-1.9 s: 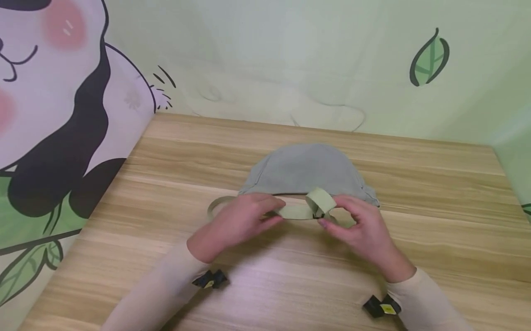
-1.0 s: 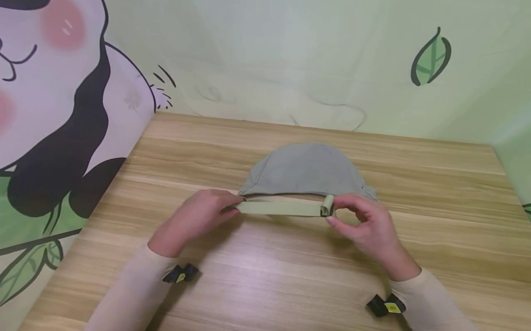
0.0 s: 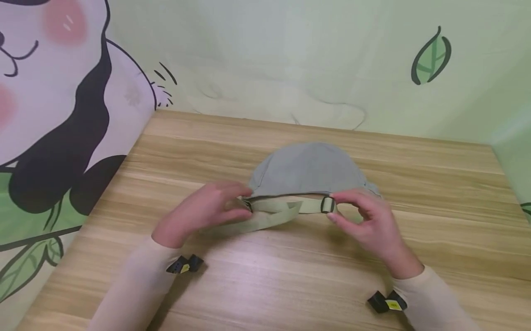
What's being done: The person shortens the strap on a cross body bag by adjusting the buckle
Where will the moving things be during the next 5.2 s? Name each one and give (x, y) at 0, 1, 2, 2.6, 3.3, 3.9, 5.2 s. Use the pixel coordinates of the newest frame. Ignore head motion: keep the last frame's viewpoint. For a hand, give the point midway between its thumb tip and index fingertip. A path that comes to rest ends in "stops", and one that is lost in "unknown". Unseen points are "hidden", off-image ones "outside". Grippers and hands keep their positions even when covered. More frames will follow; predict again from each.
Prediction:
left hand: (252, 204) (309, 209) (299, 208) (301, 209) (302, 211) stops
right hand: (322, 204) (312, 206) (323, 211) (327, 208) (316, 211) (312, 215) (310, 212)

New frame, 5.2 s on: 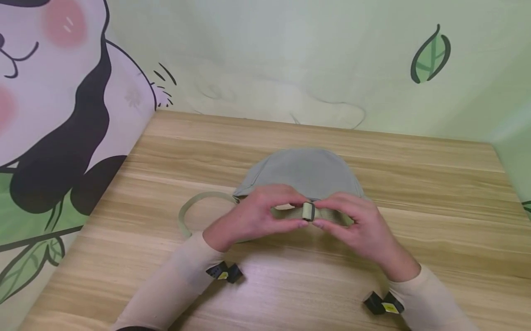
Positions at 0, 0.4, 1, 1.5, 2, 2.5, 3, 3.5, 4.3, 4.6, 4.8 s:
right hand: (308, 212) (307, 210) (314, 215) (315, 214) (309, 211) (311, 212) (308, 213) (306, 210) (309, 218) (313, 227) (314, 227)

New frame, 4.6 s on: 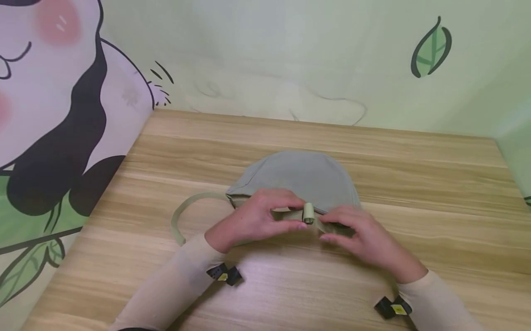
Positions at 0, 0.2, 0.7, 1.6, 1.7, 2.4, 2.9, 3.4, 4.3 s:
right hand: (313, 225) (314, 225) (311, 219) (312, 221) (314, 222) (316, 218) (313, 214) (309, 214) (313, 219)

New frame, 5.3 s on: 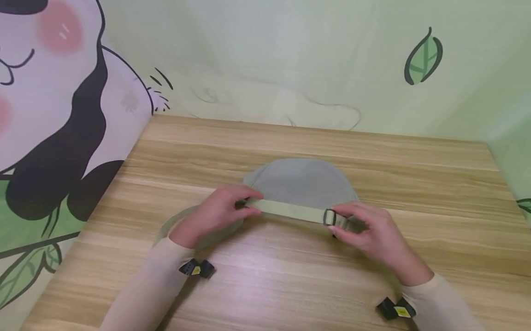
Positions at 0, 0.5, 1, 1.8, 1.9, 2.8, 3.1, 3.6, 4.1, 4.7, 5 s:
grey cross body bag with green strap: (299, 188) (296, 186) (292, 185) (289, 182) stops
left hand: (260, 204) (289, 211) (307, 216) (298, 208) (297, 208) (301, 211) (303, 212) (304, 214) (301, 210) (303, 212) (305, 214)
right hand: (322, 217) (317, 215) (312, 215) (319, 219) (319, 218) (319, 215) (319, 215) (315, 218) (318, 213) (315, 214) (310, 213)

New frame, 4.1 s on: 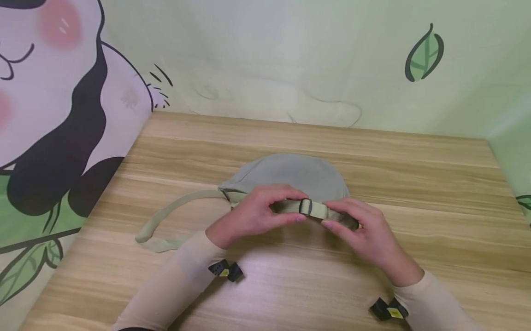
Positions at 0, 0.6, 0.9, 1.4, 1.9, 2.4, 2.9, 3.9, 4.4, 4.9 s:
left hand: (300, 208) (302, 210) (304, 211) (302, 211) (303, 215) (302, 217) (303, 218) (303, 216) stops
right hand: (316, 211) (313, 212) (309, 211) stops

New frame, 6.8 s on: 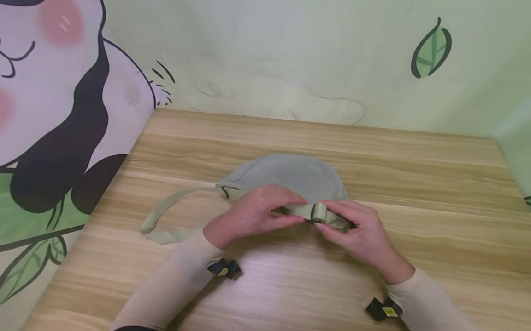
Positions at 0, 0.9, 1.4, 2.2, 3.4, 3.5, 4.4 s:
grey cross body bag with green strap: (285, 179) (289, 181) (289, 181) (295, 182) (316, 180) stops
left hand: (298, 212) (285, 207) (293, 206) (290, 205) (280, 197) (281, 199) (291, 200)
right hand: (309, 212) (320, 213) (315, 209) (316, 209) (350, 198) stops

